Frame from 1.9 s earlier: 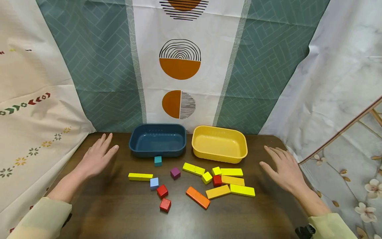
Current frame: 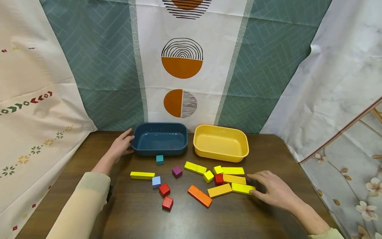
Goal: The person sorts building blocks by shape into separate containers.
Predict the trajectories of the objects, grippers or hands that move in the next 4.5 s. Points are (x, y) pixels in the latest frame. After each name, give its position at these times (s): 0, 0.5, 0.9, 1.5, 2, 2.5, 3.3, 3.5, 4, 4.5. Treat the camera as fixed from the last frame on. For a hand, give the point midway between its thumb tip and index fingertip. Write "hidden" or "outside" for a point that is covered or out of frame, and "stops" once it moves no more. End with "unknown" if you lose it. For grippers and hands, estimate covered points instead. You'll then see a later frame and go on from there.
long bright yellow block: (244, 189) (244, 189) (244, 189) (244, 189) (245, 189) (246, 176) (213, 145) (206, 140) (193, 132) (182, 134)
right hand: (247, 185) (246, 189) (247, 191) (247, 192) (249, 191) (250, 179) (217, 148) (211, 143) (195, 134) (186, 136)

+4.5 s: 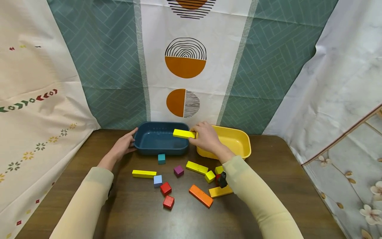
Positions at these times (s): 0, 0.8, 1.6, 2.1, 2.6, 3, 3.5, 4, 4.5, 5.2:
long bright yellow block: (184, 134) (171, 146) stops
right hand: (189, 136) (189, 131) (219, 140) (238, 154) (248, 166) (246, 178) (243, 183) stops

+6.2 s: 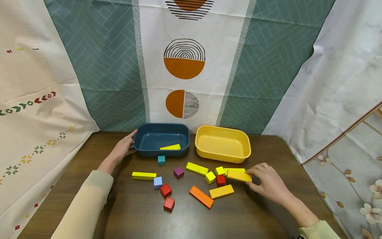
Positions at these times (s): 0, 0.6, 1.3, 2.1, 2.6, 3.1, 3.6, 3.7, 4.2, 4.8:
long amber block: (239, 176) (229, 154) (212, 142) (197, 133) (188, 135) (182, 134) (175, 134) (174, 142) stops
right hand: (245, 179) (234, 160) (217, 146) (202, 137) (193, 138) (187, 137) (180, 135) (178, 135) (188, 137) (210, 146)

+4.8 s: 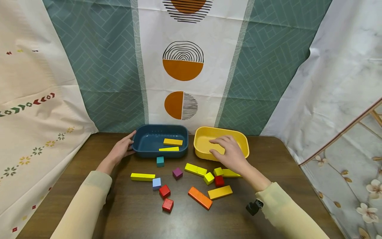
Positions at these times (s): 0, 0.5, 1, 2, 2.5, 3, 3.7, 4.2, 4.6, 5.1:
right hand: (208, 147) (223, 152) (229, 159) (228, 186) (225, 190) (225, 191) (225, 193) stops

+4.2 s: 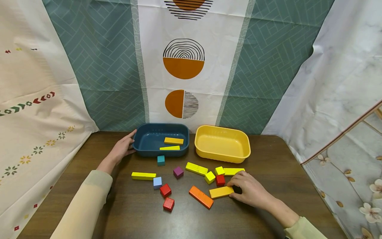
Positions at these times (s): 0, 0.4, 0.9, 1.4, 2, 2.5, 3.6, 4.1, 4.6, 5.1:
long amber block: (221, 192) (221, 192) (224, 193) (224, 188) (219, 173) (211, 159) (192, 138) (185, 135) (180, 134) (174, 134)
right hand: (226, 193) (227, 193) (228, 194) (230, 190) (226, 176) (218, 163) (199, 140) (191, 137) (186, 136) (179, 136)

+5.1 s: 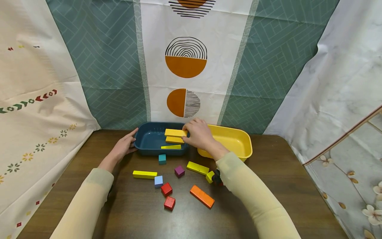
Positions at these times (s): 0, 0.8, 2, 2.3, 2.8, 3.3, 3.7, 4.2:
long amber block: (176, 133) (171, 143) stops
right hand: (181, 135) (175, 131) (199, 133) (205, 143) (221, 160) (244, 169) (246, 172) (241, 172)

